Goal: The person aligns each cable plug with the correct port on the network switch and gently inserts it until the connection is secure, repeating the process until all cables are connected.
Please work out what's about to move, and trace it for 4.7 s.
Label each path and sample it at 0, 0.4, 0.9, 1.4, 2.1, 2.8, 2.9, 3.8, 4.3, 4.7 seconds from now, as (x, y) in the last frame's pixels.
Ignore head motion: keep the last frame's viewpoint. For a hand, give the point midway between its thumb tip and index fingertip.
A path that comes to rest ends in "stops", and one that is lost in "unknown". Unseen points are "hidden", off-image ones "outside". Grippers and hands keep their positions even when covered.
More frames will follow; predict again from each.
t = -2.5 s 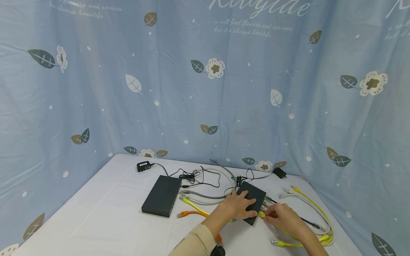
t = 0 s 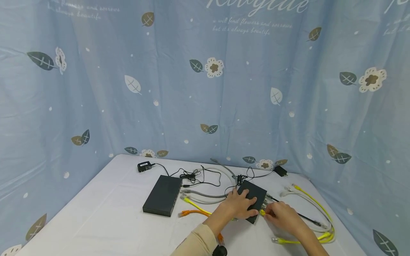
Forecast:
right hand: (265, 221) (265, 220) (265, 220) (264, 220) (265, 220) (263, 220) (263, 220) (263, 221) (269, 226) (275, 236)

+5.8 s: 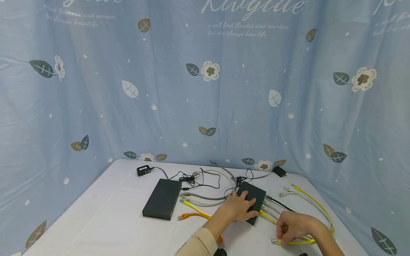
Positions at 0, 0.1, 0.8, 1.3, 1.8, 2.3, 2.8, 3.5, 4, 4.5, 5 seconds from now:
right hand: (281, 245) (281, 244) (278, 238) (275, 232) (272, 230) (270, 226) (269, 228) (265, 228) stops

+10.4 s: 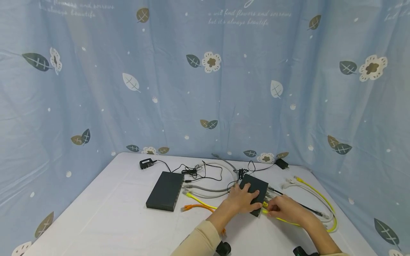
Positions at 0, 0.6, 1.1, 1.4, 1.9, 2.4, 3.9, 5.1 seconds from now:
left hand: (261, 200) (262, 202) (259, 204) (256, 210) (246, 216) (226, 206) (171, 191) (173, 195)
right hand: (267, 218) (269, 219) (270, 219) (271, 220) (271, 219) (270, 219) (261, 204) (225, 196)

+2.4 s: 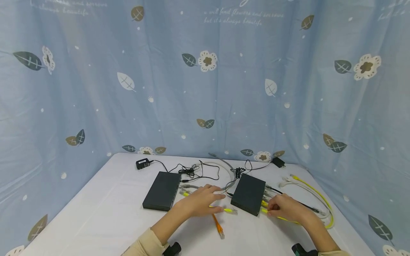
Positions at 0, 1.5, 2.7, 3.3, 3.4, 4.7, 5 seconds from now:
left hand: (223, 206) (167, 191) (170, 196) stops
right hand: (267, 218) (258, 203) (222, 195) (211, 191) (209, 189) (189, 182) (189, 181)

